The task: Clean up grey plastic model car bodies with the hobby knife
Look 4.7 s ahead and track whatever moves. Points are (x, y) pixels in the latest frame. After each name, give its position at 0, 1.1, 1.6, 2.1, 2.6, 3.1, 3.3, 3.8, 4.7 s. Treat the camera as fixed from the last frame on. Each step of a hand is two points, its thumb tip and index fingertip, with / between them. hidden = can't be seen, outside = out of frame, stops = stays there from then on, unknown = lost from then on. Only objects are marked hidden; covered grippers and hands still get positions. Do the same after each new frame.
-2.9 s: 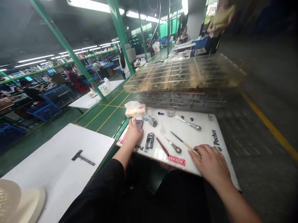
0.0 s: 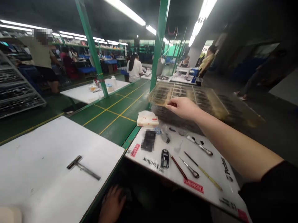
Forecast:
grey model car body: (165, 159) hidden hidden (133, 211) (140, 213) (147, 214) (149, 216) outside outside
left hand: (124, 199)/(123, 190) outside unknown

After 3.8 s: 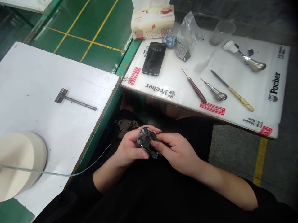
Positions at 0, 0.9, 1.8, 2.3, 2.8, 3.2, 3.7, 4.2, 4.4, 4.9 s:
grey model car body: (149, 142) (142, 140) (143, 140) (121, 135) (121, 135) (130, 134) (132, 137) (137, 135) (136, 133) (135, 139)
red-handled hobby knife: (195, 87) (195, 87) (193, 85) (192, 84) (179, 109) (171, 130) (163, 132) (163, 134) (160, 133) (160, 135)
left hand: (150, 156)/(156, 132) (142, 154)/(151, 131) (146, 149)/(146, 127) (123, 135)/(131, 120) (123, 134)/(138, 118) (126, 133)/(140, 117) (126, 139)/(141, 123) (130, 140)/(145, 128) (133, 137)/(146, 123) (129, 138)/(146, 126)
right hand: (149, 141)/(147, 148) (143, 140)/(148, 150) (143, 137)/(143, 141) (192, 88)/(190, 89) (187, 120)/(185, 113) (179, 135)/(171, 129) (174, 138)/(166, 132) (172, 138)/(160, 132) (169, 139)/(156, 130) (173, 139)/(156, 131)

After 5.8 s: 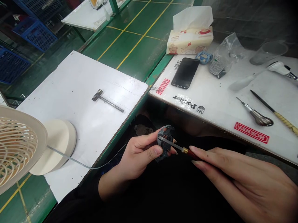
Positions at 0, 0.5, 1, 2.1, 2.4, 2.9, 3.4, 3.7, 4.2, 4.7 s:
grey model car body: (165, 143) (163, 143) (163, 144) (165, 148) (163, 144) (163, 145) (164, 147) (155, 138) (155, 140) (155, 145)
red-handled hobby knife: (189, 152) (187, 154) (186, 153) (189, 154) (188, 154) (187, 156) (188, 156) (192, 152) (180, 152) (179, 157)
left hand: (162, 149)/(168, 129) (160, 150)/(167, 129) (161, 150)/(166, 129) (161, 151)/(174, 140) (161, 152)/(166, 130) (160, 153)/(166, 130) (160, 153)/(168, 132) (156, 152)/(154, 120) (163, 154)/(155, 127) (163, 158)/(154, 128)
right hand: (200, 164)/(187, 149) (199, 164)/(185, 152) (198, 163)/(186, 151) (201, 165)/(187, 152) (198, 165)/(186, 154) (197, 164)/(186, 155) (197, 164)/(186, 157) (201, 165)/(189, 149) (198, 171)/(183, 152) (196, 177)/(184, 161)

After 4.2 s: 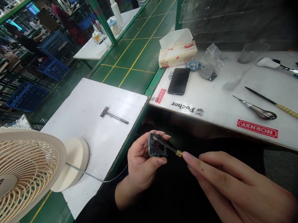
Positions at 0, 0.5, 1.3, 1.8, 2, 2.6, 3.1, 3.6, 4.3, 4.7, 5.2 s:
grey model car body: (157, 146) (157, 150) (160, 155) (160, 154) (161, 155) (161, 156) (162, 156) (163, 156) (164, 155) (166, 154) (168, 145)
red-handled hobby knife: (182, 155) (182, 161) (190, 171) (189, 167) (189, 167) (192, 169) (194, 169) (199, 170) (200, 168) (200, 167) (239, 95)
left hand: (165, 159)/(156, 134) (167, 162)/(154, 136) (171, 169)/(159, 140) (170, 166)/(160, 140) (170, 166)/(160, 140) (171, 167)/(162, 142) (172, 167)/(163, 142) (175, 169)/(165, 143) (176, 168)/(165, 142) (176, 166)/(166, 141) (176, 142)/(169, 134)
right hand: (203, 173)/(182, 154) (201, 179)/(184, 163) (190, 190)/(180, 168) (206, 182)/(187, 168) (208, 182)/(190, 168) (205, 182)/(189, 163) (210, 182)/(190, 166) (208, 179)/(191, 165) (207, 178)/(190, 163) (204, 175)/(188, 162) (234, 112)/(225, 105)

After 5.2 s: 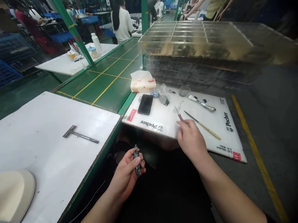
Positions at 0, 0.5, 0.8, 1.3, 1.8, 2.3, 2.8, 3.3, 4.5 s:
grey model car body: (137, 160) (142, 158) (146, 162) (147, 169) (150, 172) (150, 171) (156, 197) (156, 189) (153, 182)
red-handled hobby knife: (180, 117) (175, 117) (172, 122) stops
left hand: (142, 156)/(138, 150) (142, 155)/(142, 147) (147, 162)/(146, 149) (148, 171)/(147, 154) (150, 174)/(149, 158) (150, 185)/(153, 168) (150, 207)/(154, 213) (151, 202)/(153, 192) (152, 180)/(152, 172)
right hand: (180, 129)/(176, 124) (169, 127)/(171, 121) (151, 149)/(152, 155) (149, 159)/(154, 166) (152, 162)/(157, 170) (154, 168)/(155, 172) (163, 212)/(164, 194) (164, 201)/(159, 176) (156, 177)/(155, 188)

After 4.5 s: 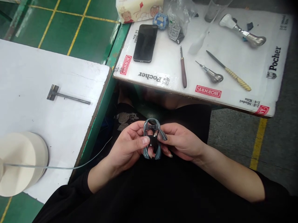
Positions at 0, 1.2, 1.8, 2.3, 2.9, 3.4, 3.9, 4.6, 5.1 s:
grey model car body: (152, 139) (151, 141) (152, 142) (152, 143) (156, 137) (147, 142) (149, 142) (150, 142) (150, 139)
left hand: (151, 138)/(151, 131) (149, 138)/(151, 127) (152, 143)/(153, 130) (150, 144)/(153, 132) (155, 144)/(153, 130) (146, 149)/(141, 140) (138, 137)/(142, 134) (145, 138)/(146, 135) (140, 135)/(143, 135)
right hand: (155, 136)/(155, 144) (157, 135)/(155, 128) (159, 128)/(162, 139) (158, 137)/(154, 136) (159, 131)/(160, 133) (154, 148)/(152, 146) (152, 127)/(154, 132) (154, 125)/(155, 130) (155, 124)/(157, 132)

